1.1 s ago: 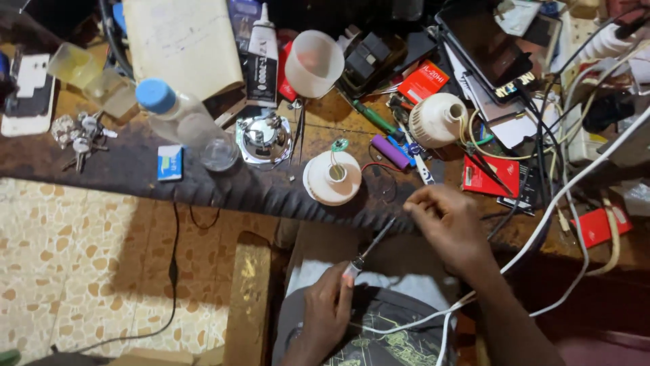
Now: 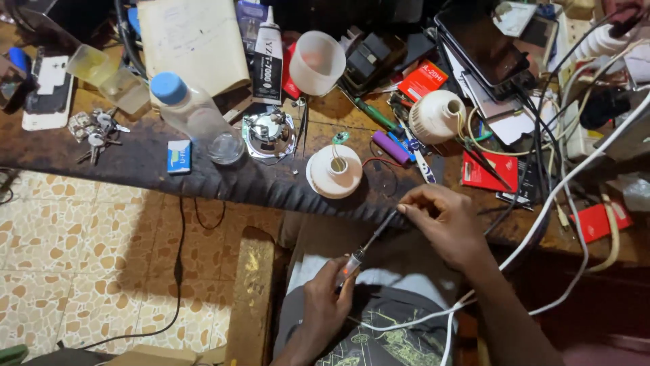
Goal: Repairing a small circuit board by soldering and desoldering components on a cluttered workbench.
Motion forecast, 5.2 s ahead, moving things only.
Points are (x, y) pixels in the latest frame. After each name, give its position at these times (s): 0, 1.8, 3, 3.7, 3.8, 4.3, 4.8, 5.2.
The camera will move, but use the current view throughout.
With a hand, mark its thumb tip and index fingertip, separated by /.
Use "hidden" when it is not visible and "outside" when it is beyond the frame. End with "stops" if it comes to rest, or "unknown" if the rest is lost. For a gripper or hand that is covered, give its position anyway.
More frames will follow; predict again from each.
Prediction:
soldering iron with translucent handle: (356, 259) (490, 180) (385, 119) (409, 127) (441, 118) (409, 104) (409, 105) (399, 105)
small round green circuit board: (340, 137) (340, 137) (333, 134) (339, 141) (342, 141) (355, 144) stops
left hand: (354, 273)/(351, 262) (397, 221)/(411, 190) (338, 132)/(338, 113) (343, 140)/(332, 125) (344, 141)/(337, 130) (350, 146)/(346, 136) stops
right hand: (400, 207)/(403, 207) (500, 235)/(519, 195) (379, 149)/(371, 146) (389, 155)/(393, 152) (389, 155)/(411, 164) (364, 146)/(395, 139) (365, 152)/(393, 139) (362, 149)/(388, 138)

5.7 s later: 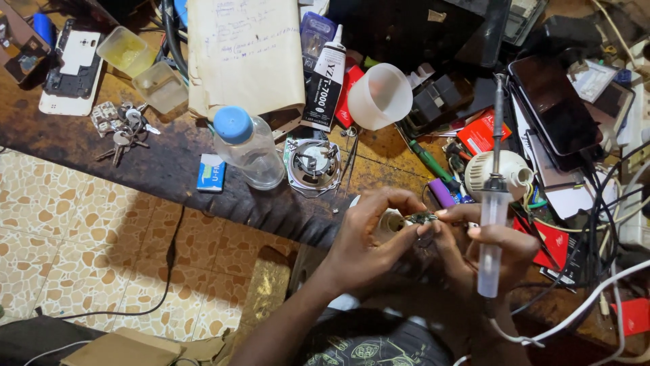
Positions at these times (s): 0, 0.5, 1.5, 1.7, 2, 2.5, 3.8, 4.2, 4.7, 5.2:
soldering iron with translucent handle: (496, 194) (494, 194) (506, 204) (503, 199) (503, 202) (506, 204) (494, 200) stops
small round green circuit board: (422, 218) (427, 222) (432, 228) (429, 228) (433, 226) (442, 230) (442, 223) (444, 220) (445, 221) (448, 223)
left hand: (424, 227)/(421, 212) (425, 229)/(422, 218) (430, 235)/(430, 225) (427, 233)/(430, 223) (426, 234)/(430, 226) (431, 236)/(434, 231) (433, 235)/(435, 225) (434, 232)/(439, 222) stops
right hand: (439, 229)/(483, 232) (440, 231)/(488, 231) (451, 251)/(498, 242) (444, 236)/(499, 237) (445, 235)/(495, 241) (452, 242)/(500, 241) (446, 234)/(488, 235) (453, 235)/(480, 229) (451, 230)/(478, 234) (451, 228)/(480, 232)

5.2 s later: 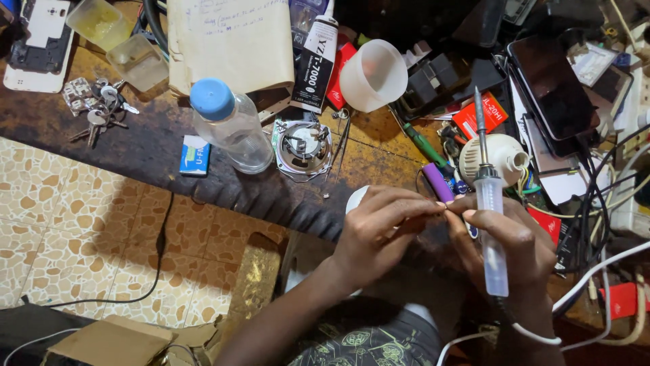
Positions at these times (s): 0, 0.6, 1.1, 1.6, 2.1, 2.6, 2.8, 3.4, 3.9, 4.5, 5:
soldering iron with translucent handle: (487, 181) (493, 173) (501, 181) (508, 196) (501, 203) (511, 210) (507, 214) (496, 206) (488, 202) (506, 228) (504, 225)
white LED bulb housing: (376, 209) (383, 212) (394, 209) (396, 219) (398, 221) (404, 240) (403, 242) (407, 244) (411, 241) (426, 247) (429, 250)
small round green circuit board: (444, 207) (443, 210) (445, 226) (446, 235) (439, 228) (450, 239) (444, 235) (443, 235) (445, 233) (452, 254) (454, 255)
left hand: (425, 219)/(437, 208) (431, 217)/(438, 208) (438, 225)/(445, 221) (443, 237)/(440, 229) (433, 225)/(431, 221) (443, 237)/(445, 228) (439, 234)/(436, 226) (437, 226)/(443, 216) (439, 230)/(435, 213) (448, 248)/(429, 233) (450, 250)/(437, 237)
right hand: (446, 213)/(476, 217) (444, 215)/(498, 207) (455, 238)/(513, 217) (451, 244)/(515, 231) (447, 241)/(508, 242) (451, 241)/(520, 249) (451, 241)/(517, 249) (456, 243)/(519, 235) (456, 243)/(515, 231) (474, 276)/(527, 262) (468, 267)/(529, 262)

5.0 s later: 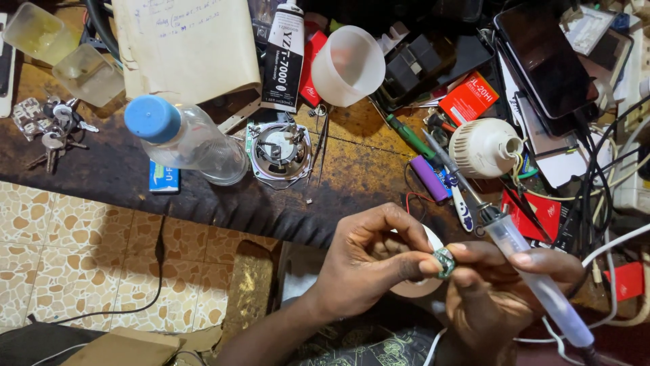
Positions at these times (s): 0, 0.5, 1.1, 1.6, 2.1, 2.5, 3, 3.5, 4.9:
soldering iron with translucent handle: (498, 224) (500, 217) (484, 216) (492, 218) (521, 209) (495, 196) (488, 197) (482, 193) (506, 202)
white LED bulb housing: (414, 262) (414, 264) (398, 266) (396, 249) (406, 243) (425, 239) (409, 236) (401, 244) (370, 261)
small round green circuit board: (444, 262) (444, 264) (444, 273) (448, 280) (462, 256) (452, 243) (438, 232) (415, 221) (328, 233)
left hand: (437, 263)/(423, 247) (437, 261)/(431, 251) (438, 278)/(431, 271) (438, 282)/(433, 279) (448, 284)/(467, 267) (448, 262)/(456, 252) (430, 241)/(438, 227) (407, 223)/(418, 212) (316, 239)/(327, 226)
right hand: (461, 272)/(526, 264) (459, 267)/(527, 258) (451, 280)/(518, 246) (453, 292)/(515, 267) (464, 268)/(535, 263) (448, 248)/(512, 231) (442, 239)/(496, 231) (428, 231)/(480, 230) (490, 257)/(480, 231)

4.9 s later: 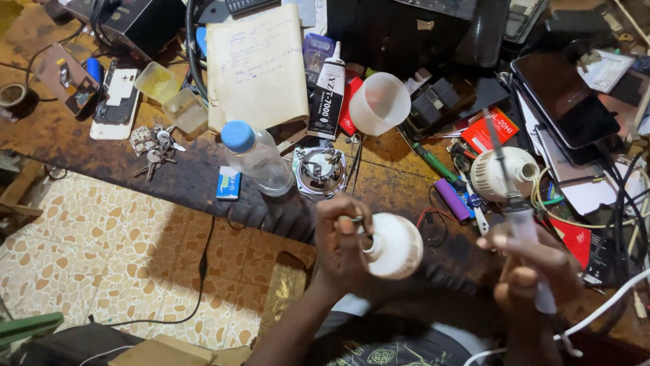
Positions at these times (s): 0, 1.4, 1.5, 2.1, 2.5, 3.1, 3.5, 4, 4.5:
soldering iron with translucent handle: (519, 213) (369, 171) (400, 174) (494, 209) (484, 222) (511, 189) (398, 179) (405, 165) (505, 182)
white LED bulb housing: (391, 246) (322, 258) (319, 250) (366, 218) (371, 222) (373, 223) (370, 225) (368, 225) (374, 228)
small round green circuit board: (357, 222) (284, 245) (284, 238) (346, 200) hidden hidden hidden hidden hidden
thin piece of solder wire: hidden hidden (362, 198) (375, 182) stops
left hand: (348, 224)/(357, 218) (268, 249)/(281, 244) (270, 244)/(283, 237) (351, 204)/(353, 198) (372, 217)/(371, 207) (373, 217)/(373, 211) (366, 218)/(370, 213) (366, 218)/(370, 212) (372, 215)/(374, 211)
right hand: (506, 263)/(496, 240) (362, 195)/(358, 196) (382, 204)/(379, 199) (506, 248)/(527, 218) (483, 235)/(505, 219) (509, 204)/(499, 191) (393, 208)/(384, 199) (396, 189)/(391, 186) (471, 207)/(484, 196)

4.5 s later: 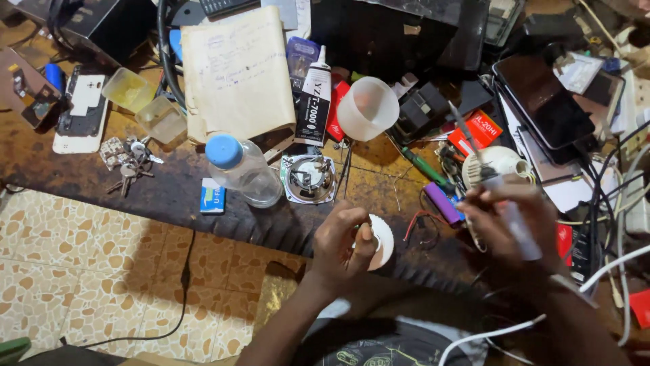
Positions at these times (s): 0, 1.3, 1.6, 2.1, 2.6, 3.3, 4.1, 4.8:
soldering iron with translucent handle: (494, 186) (432, 224) (430, 224) (427, 227) (428, 224) (433, 221) (428, 222) (460, 221)
small round green circuit board: hidden (346, 215) (346, 213) (346, 212) (346, 211) (346, 211) (346, 211) (345, 199)
left hand: (368, 230)/(368, 224) (346, 220)/(346, 218) (346, 218)/(346, 217) (344, 217)/(346, 219) (342, 216)/(346, 219) (342, 214)/(346, 216) (342, 212)/(346, 215) (340, 192)/(346, 202)
right hand: (461, 212)/(474, 201) (443, 237)/(445, 222) (441, 237)/(440, 223) (438, 238)/(436, 224) (438, 236)/(436, 220) (443, 234)/(443, 218) (437, 234)/(435, 217) (484, 231)/(474, 214)

